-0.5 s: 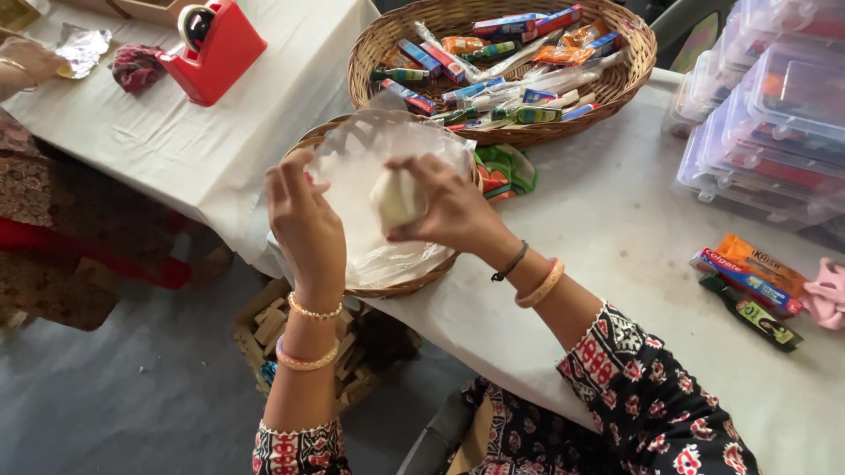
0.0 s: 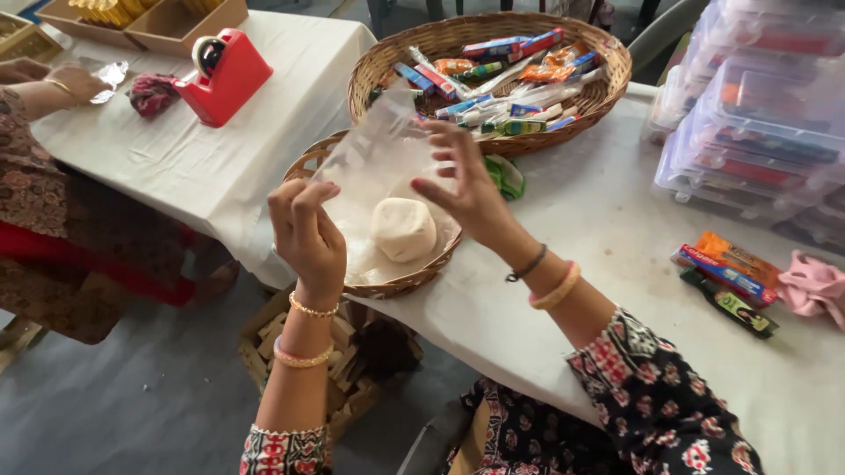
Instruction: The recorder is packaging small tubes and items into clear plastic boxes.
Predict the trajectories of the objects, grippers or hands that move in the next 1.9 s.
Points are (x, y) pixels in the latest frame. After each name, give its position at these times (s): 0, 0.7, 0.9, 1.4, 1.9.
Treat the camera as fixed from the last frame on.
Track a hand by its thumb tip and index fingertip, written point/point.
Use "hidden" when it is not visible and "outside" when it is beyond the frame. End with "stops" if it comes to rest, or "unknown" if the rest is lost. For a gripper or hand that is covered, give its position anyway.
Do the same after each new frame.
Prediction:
small clear plastic bag: (374, 142) (667, 267) (710, 260) (746, 238) (685, 234)
left hand: (313, 191)/(325, 185) (644, 222)/(637, 172) (704, 240)/(708, 206) (685, 187)/(677, 181) (657, 187)/(649, 195)
right hand: (411, 189)/(426, 129) (694, 245)/(683, 241) (727, 256)/(721, 241) (747, 241)/(736, 242) (733, 251)/(740, 231)

